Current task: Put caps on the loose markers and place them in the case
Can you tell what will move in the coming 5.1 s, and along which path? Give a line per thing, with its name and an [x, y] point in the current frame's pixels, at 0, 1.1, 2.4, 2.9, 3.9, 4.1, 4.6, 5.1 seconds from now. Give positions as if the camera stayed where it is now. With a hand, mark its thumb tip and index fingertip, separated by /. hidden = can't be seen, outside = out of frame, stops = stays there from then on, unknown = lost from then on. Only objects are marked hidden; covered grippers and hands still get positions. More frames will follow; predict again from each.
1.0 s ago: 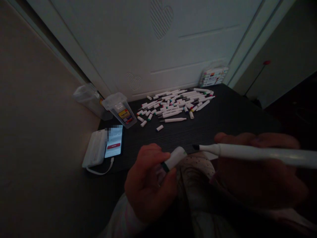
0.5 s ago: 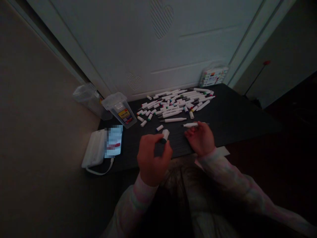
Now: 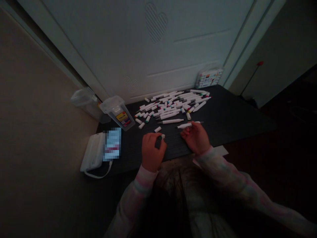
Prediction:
left hand: [161, 140]/[163, 136] [161, 138]/[162, 134] [159, 138]/[162, 132] [159, 137]/[160, 132] [158, 138]/[157, 133] [158, 137]/[157, 131] [156, 133]/[160, 135] [154, 133]/[160, 140]
right hand: [191, 122]/[192, 126] [189, 123]/[190, 126] [189, 123]/[190, 127] [189, 123]/[190, 127] [185, 129]/[188, 124] [185, 129]/[188, 124] [187, 126]/[187, 125] [188, 124]/[188, 129]

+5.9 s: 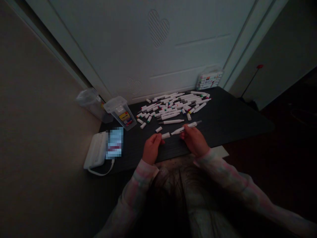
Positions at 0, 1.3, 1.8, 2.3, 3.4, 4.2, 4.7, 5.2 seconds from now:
left hand: [161, 134]/[164, 142] [170, 142]/[167, 135] [169, 140]/[167, 138] stops
right hand: [185, 125]/[184, 129] [180, 129]/[181, 131] [180, 131]/[180, 131] [180, 131]/[180, 130] [180, 130]/[180, 131] [181, 129]/[181, 130] [179, 130]/[179, 131] [179, 130]/[179, 131]

